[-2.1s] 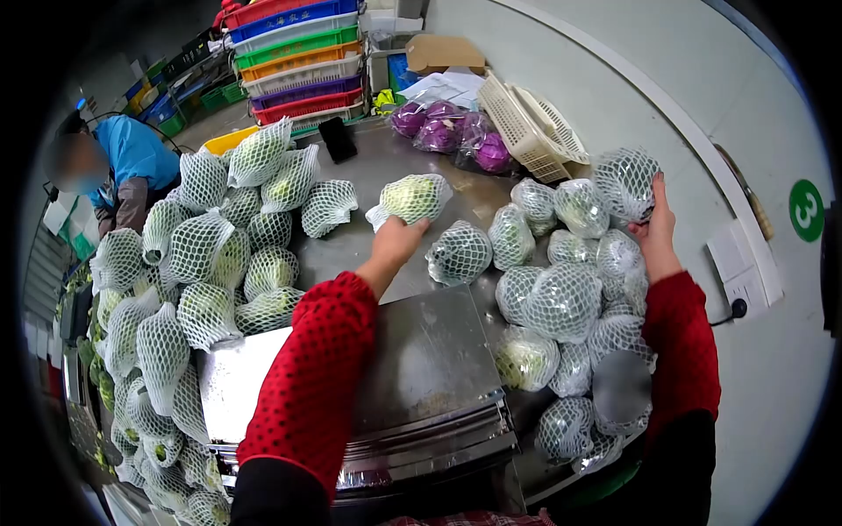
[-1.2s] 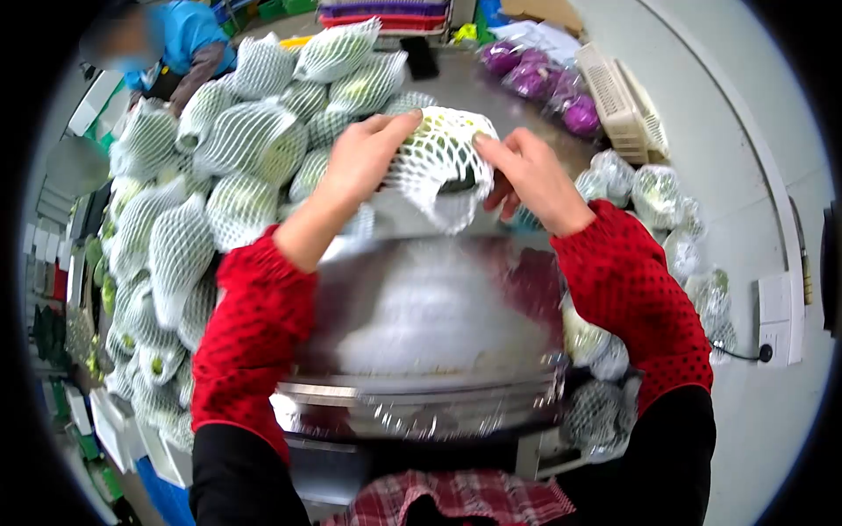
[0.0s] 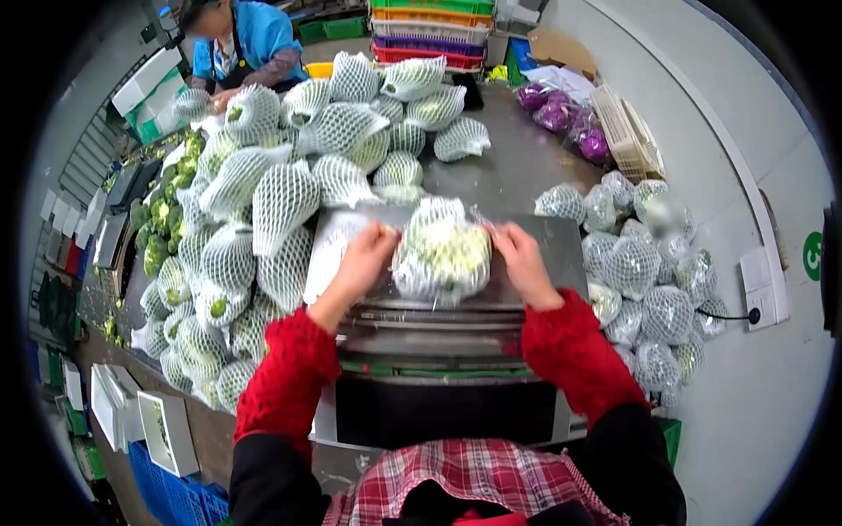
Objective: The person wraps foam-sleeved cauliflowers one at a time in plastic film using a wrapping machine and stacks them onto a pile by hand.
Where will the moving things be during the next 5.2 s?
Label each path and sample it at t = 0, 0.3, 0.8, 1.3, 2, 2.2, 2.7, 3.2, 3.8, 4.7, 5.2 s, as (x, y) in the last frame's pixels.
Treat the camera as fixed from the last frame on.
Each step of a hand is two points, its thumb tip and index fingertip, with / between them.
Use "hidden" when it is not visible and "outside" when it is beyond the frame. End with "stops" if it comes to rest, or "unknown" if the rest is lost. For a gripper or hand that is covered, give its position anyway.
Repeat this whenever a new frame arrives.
foam-sleeved cauliflower: (442, 255) (433, 269) (426, 401) (433, 455) (492, 400) (589, 183) (582, 166) stops
foam-sleeved cauliflower: hidden hidden hidden hidden (482, 179) (482, 179) (475, 187) (455, 242) (461, 267) (461, 323) (449, 401)
left hand: (393, 238)/(392, 240) (397, 261)/(425, 233) (369, 429)/(392, 427) (407, 453)/(406, 459) (471, 431)/(472, 379) (513, 225)/(496, 198) (467, 172)/(442, 178) (433, 225)/(420, 236) (356, 368)/(347, 390) (408, 329)/(432, 291) (383, 429)/(393, 414)
right hand: (497, 238)/(488, 239) (487, 272)/(483, 233) (536, 417)/(509, 418) (495, 460)/(491, 469) (521, 438)/(550, 362) (627, 175)/(621, 167) (517, 146)/(522, 160) (483, 234)/(486, 201) (563, 368)/(570, 385) (508, 314)/(499, 276) (517, 421)/(504, 409)

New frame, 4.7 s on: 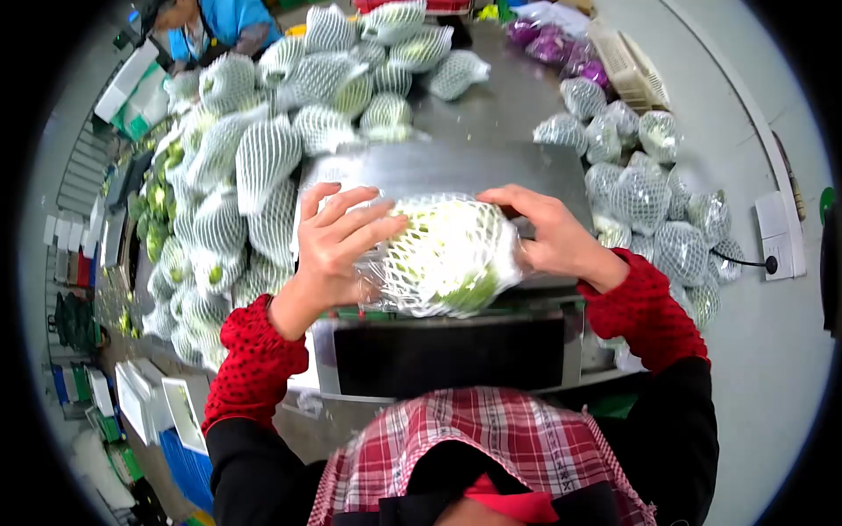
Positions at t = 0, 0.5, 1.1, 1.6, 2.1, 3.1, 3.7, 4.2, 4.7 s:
foam-sleeved cauliflower: (445, 255) (446, 342) (453, 401) (467, 448) (583, 80) (583, 101) stops
foam-sleeved cauliflower: hidden hidden hidden (303, 10) (303, 10) (419, 186) (438, 201) (438, 201) (432, 300)
left hand: (388, 265)/(406, 220) (377, 378)/(388, 361) (430, 404)/(431, 403) (433, 479)/(454, 419) (467, 134)/(441, 110) (413, 144)/(406, 153) (348, 298)/(342, 316) (380, 170)/(393, 150) (404, 328)/(393, 271)
right hand: (498, 243)/(483, 201) (517, 364)/(503, 352) (502, 412)/(500, 418) (495, 415)/(475, 399) (598, 69)/(608, 68) (458, 180)/(470, 136) (546, 288)/(554, 304) (503, 193)/(491, 179) (516, 303)/(492, 258)

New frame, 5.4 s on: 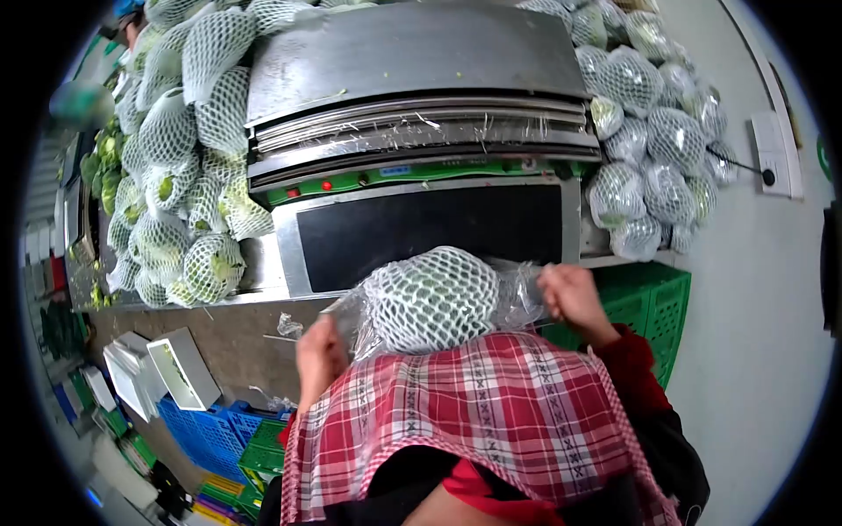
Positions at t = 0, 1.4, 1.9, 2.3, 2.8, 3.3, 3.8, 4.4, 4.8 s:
foam-sleeved cauliflower: (432, 301) (565, 124) (636, 39) stops
foam-sleeved cauliflower: hidden outside outside outside (411, 2) (411, 2) (417, 1) (424, 196) (449, 290)
left hand: (330, 314)/(335, 340) (532, 67)/(517, 53) outside/(426, 9) outside (310, 123)/(280, 140) outside (362, 42)/outside (319, 253)/(346, 258) (328, 301)/(334, 325)
right hand: (544, 265)/(537, 280) (642, 111)/(631, 101) outside outside (538, 92)/(561, 111) outside (474, 24)/outside (535, 214)/(519, 207) (557, 264)/(550, 286)

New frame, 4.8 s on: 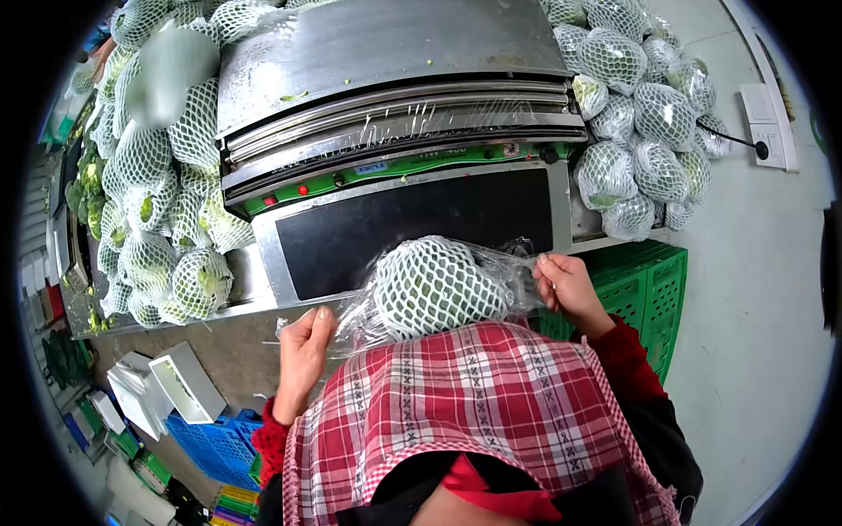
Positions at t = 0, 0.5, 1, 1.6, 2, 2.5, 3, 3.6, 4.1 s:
foam-sleeved cauliflower: (437, 288) (441, 306) (465, 304) (554, 6) stops
foam-sleeved cauliflower: hidden hidden hidden hidden outside (369, 12) (372, 45) (372, 45) (389, 40)
left hand: (314, 310)/(322, 333) (427, 312)/(422, 302) (409, 302)/(435, 281) outside outside (366, 45)/(326, 31) (296, 136)/(280, 158) (261, 11)/(274, 8) (308, 61)/(312, 5)
right hand: (548, 253)/(542, 275) (449, 295)/(448, 279) (563, 289)/(527, 219) outside outside (421, 11)/outside (502, 105)/(534, 109) outside (432, 33)/outside

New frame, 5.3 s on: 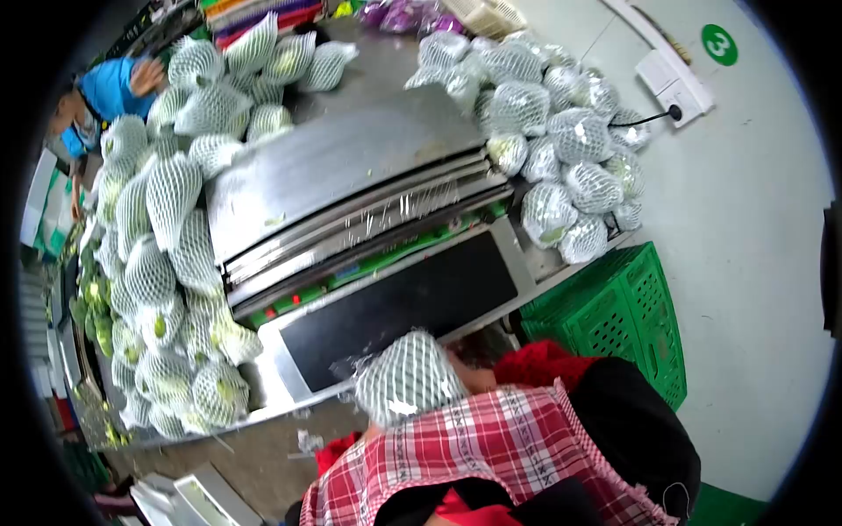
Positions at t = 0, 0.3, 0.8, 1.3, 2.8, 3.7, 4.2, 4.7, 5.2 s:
foam-sleeved cauliflower: (409, 381) (396, 414) (499, 54) stops
foam-sleeved cauliflower: (195, 66) (195, 66) (195, 66) (349, 82) (299, 134) (364, 288) (408, 378) (399, 401) (381, 46)
left hand: (390, 362)/(410, 375) (312, 395)/(377, 373) (340, 105)/(309, 90) (346, 79)/(327, 82) (252, 133)/(257, 123) (308, 350)/(325, 337) (392, 387)/(394, 388) (352, 402)/(355, 358) (306, 86)/(273, 59)
right hand: (411, 371)/(406, 367) (394, 387)/(375, 381) (519, 41)/(518, 36) (346, 77)/(361, 75) (353, 101)/(341, 94) (455, 261)/(444, 261) (456, 355)/(456, 357) (383, 372)/(374, 363) (375, 38)/(386, 18)

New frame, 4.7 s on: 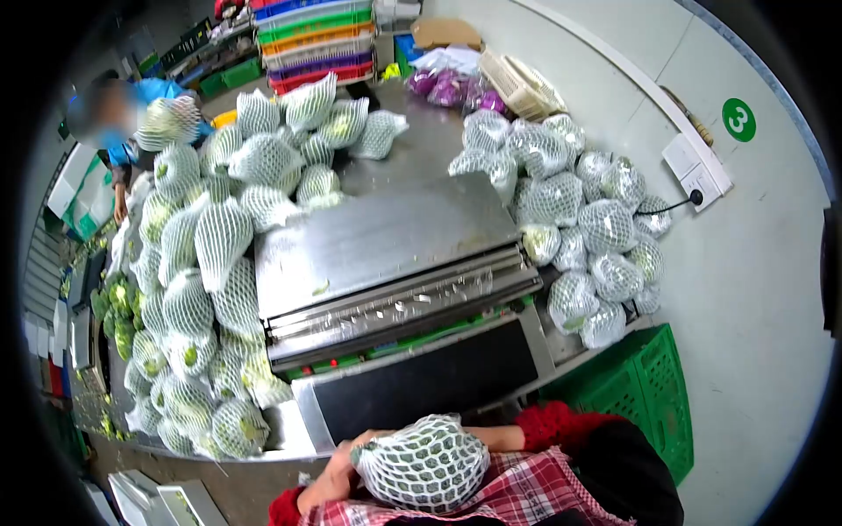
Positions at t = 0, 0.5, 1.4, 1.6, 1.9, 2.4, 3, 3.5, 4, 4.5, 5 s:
foam-sleeved cauliflower: (421, 464) (432, 128) (408, 148) stops
foam-sleeved cauliflower: (167, 124) (167, 124) (347, 223) (362, 248) (370, 246) (370, 246) (419, 364) (425, 423) (469, 437) (450, 295) hidden
left hand: (385, 463)/(391, 427) (364, 167)/(336, 135) (347, 237)/(335, 232) (347, 283)/(340, 278) (315, 319)/(305, 335) (305, 219)/(311, 209) (379, 376)/(365, 344) (323, 454)/(340, 468) (439, 429)/(436, 418) (417, 327)/(414, 294) (363, 158)/(342, 156)
right hand: (409, 438)/(400, 429) (429, 124)/(439, 102) (357, 202)/(346, 181) (383, 221)/(379, 204) (465, 280)/(487, 284) (407, 187)/(394, 185) (451, 331)/(425, 305) (510, 348)/(507, 367) (460, 443)/(461, 436) (478, 269)/(474, 237) (397, 102)/(414, 100)

